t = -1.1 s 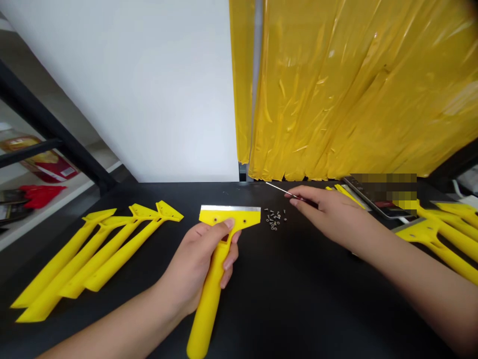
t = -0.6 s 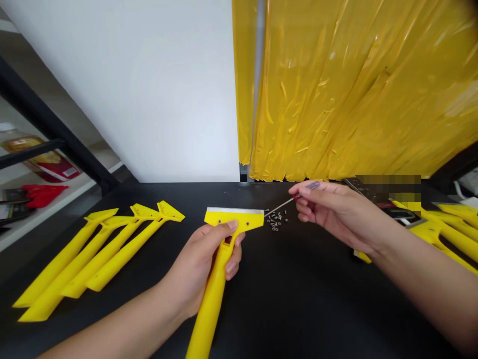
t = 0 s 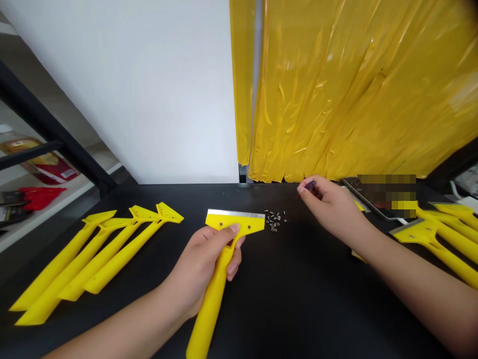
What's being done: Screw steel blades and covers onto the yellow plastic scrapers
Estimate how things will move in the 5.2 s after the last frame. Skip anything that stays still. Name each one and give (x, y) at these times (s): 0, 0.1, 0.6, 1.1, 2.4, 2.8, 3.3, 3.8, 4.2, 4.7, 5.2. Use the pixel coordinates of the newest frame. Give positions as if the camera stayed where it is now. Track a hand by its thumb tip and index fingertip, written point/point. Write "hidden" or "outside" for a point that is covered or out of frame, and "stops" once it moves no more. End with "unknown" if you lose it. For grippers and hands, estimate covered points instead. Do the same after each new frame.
yellow scraper with steel blade: (221, 268) (221, 268) (221, 269) (220, 271) (222, 271) (225, 275) (226, 278) (225, 278) (224, 279) (222, 279) (220, 275)
small red-handled screwdriver: (305, 188) (305, 188) (308, 186) (298, 203) (306, 217) (297, 230) (293, 236) (286, 233) (287, 238) (284, 237) (283, 236)
small steel screw: hidden hidden hidden hidden (275, 236) (256, 238) (256, 241) (255, 239) (255, 238) (253, 238) (250, 234)
left hand: (239, 223)/(240, 252) (239, 222)/(241, 252) (239, 223)/(240, 252) (240, 224)/(239, 251) (239, 223)/(239, 251) (245, 230)/(244, 258) (250, 236)/(247, 263) (250, 235)/(245, 262) (249, 233)/(244, 259) (248, 230)/(243, 256) (246, 227)/(241, 253)
right hand: (299, 189)/(301, 193) (300, 189)/(301, 193) (302, 187)/(303, 192) (292, 206)/(293, 212) (300, 210)/(301, 217) (298, 236)/(298, 232) (293, 241)/(292, 242) (288, 237)/(296, 237) (286, 241)/(303, 248) (287, 240)/(297, 242) (285, 240)/(293, 243)

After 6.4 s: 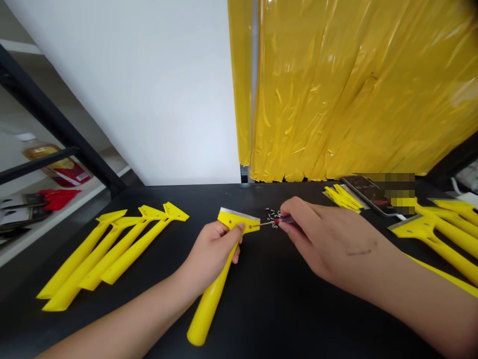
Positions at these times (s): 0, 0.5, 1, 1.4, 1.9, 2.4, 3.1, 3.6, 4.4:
yellow scraper with steel blade: (224, 265) (223, 265) (211, 258) (211, 240) (211, 234) (223, 240) (243, 272) (240, 267) (240, 264)
small red-handled screwdriver: (279, 221) (280, 225) (278, 222) (271, 229) (272, 215) (297, 217) (289, 224) stops
small steel screw: (250, 226) (250, 226) hidden hidden hidden (246, 206) (284, 263) (280, 258) (279, 253)
left hand: (246, 222)/(242, 249) (245, 222)/(242, 249) (234, 215)/(226, 246) (233, 215)/(225, 243) (231, 211)/(223, 234) (232, 204)/(234, 206) (270, 250)/(272, 264) (266, 244)/(265, 242) (265, 241)/(259, 234)
right hand: (285, 224)/(286, 222) (285, 228)/(293, 234) (284, 230)/(291, 241) (270, 232)/(279, 245) (280, 222)/(278, 228) (290, 218)/(289, 217) (266, 235)/(270, 235) (273, 231)/(262, 233) (271, 223)/(264, 235)

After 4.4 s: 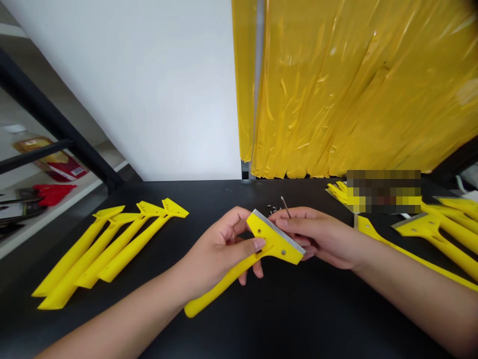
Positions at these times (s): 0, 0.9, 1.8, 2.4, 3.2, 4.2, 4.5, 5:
yellow scraper with steel blade: (242, 264) (228, 238) (224, 238) (225, 239) (226, 240) (227, 244) (233, 257) (241, 278)
small red-handled screwdriver: (291, 219) (314, 184) (305, 191) (304, 191) (307, 189) (314, 182) (317, 185) (297, 214)
small steel screw: (283, 252) (257, 211) (249, 205) (251, 207) (252, 209) (254, 212) (266, 232) (283, 260)
small steel screw: hidden hidden hidden hidden hidden (290, 209) (283, 204) (258, 237)
left hand: (269, 240)/(262, 232) (242, 207)/(233, 215) (229, 203)/(227, 204) (233, 204)/(228, 209) (234, 204)/(228, 212) (236, 207)/(233, 214) (245, 218)/(245, 225) (257, 233)/(266, 244)
right hand: (275, 222)/(267, 233) (310, 180)/(311, 179) (300, 179)/(304, 191) (298, 179)/(303, 191) (304, 181)/(309, 192) (306, 180)/(311, 192) (317, 172)/(320, 188) (299, 196)/(298, 209)

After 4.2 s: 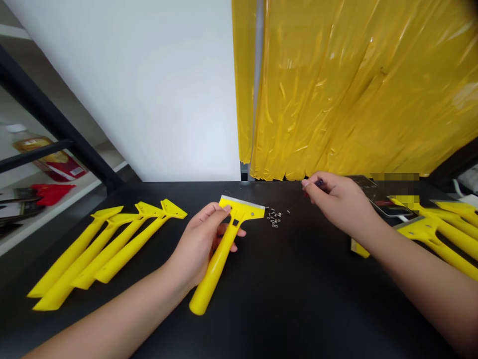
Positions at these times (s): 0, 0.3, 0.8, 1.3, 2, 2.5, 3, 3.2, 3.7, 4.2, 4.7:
yellow scraper with steel blade: (225, 245) (230, 259) (238, 280) stops
small red-handled screwdriver: (312, 184) (315, 188) (294, 216) (293, 218) (296, 216) (295, 217) (294, 217) (294, 218) (293, 220) (293, 221) (293, 233)
small steel screw: (252, 213) (263, 234) (280, 262) (283, 266) stops
small steel screw: (288, 211) (281, 207) (255, 239) (254, 244) stops
left hand: (235, 209)/(231, 216) (243, 220)/(243, 226) (255, 235)/(264, 246) (255, 238)/(268, 246) (256, 237)/(267, 245) (257, 238)/(267, 246) (257, 238)/(267, 246) (258, 238)/(269, 248) (258, 240)/(269, 248) (260, 239)/(265, 246) (264, 240)/(264, 251)
right hand: (304, 182)/(309, 195) (314, 174)/(317, 191) (297, 199)/(295, 211) (296, 200)/(295, 213) (298, 198)/(298, 209) (297, 200)/(297, 210) (297, 201)/(297, 211) (297, 201)/(296, 212) (293, 203)/(294, 217) (295, 206)/(294, 218) (293, 227)/(297, 237)

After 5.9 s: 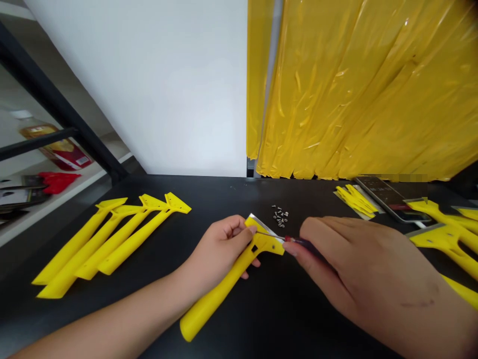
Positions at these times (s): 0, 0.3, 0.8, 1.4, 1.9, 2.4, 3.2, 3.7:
yellow scraper with steel blade: (236, 270) (232, 260) (231, 257) (229, 257) (228, 256) (231, 257) (227, 253) (223, 236)
small red-handled screwdriver: (289, 240) (285, 230) (284, 227) (285, 231) (283, 223) (286, 225) (282, 223) (284, 227)
small steel screw: (273, 247) (267, 234) (265, 231) (262, 229) hidden hidden hidden hidden
small steel screw: (254, 230) (248, 220) (246, 218) (246, 219) (244, 217) (248, 216) (244, 209) (243, 208)
left hand: (261, 226)/(254, 238) (256, 219)/(250, 230) (254, 216)/(246, 226) (252, 215)/(246, 225) (251, 214)/(245, 225) (255, 221)/(246, 222) (248, 217)/(246, 215) (242, 219)/(244, 205)
right hand: (292, 241)/(307, 253) (293, 237)/(307, 245) (295, 233)/(295, 235) (289, 236)/(297, 245) (290, 228)/(291, 234) (288, 229)/(297, 236) (286, 230)/(287, 235) (286, 223)/(290, 241)

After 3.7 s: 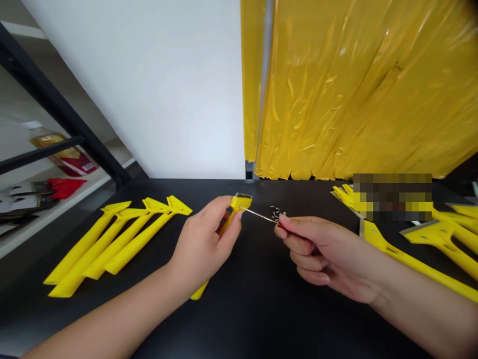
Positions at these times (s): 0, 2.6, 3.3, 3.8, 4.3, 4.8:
small red-handled screwdriver: (279, 224) (364, 185) (334, 195) (321, 230) (341, 194) (340, 193)
yellow scraper handle without blade: (149, 232) (206, 234) (240, 248) (237, 244) (237, 248) (237, 248)
yellow plastic blade cover: hidden hidden (326, 191) (312, 226) (316, 235) (316, 235)
left hand: (240, 218)/(242, 205) (227, 215)/(222, 208) (259, 225)/(258, 234) (255, 218)/(251, 235) (258, 223)/(255, 237) (259, 225)/(256, 239)
right hand: (280, 221)/(284, 238) (360, 194)/(360, 187) (328, 196)/(333, 192) (313, 233)/(318, 229) (332, 196)/(336, 196) (329, 194)/(337, 196)

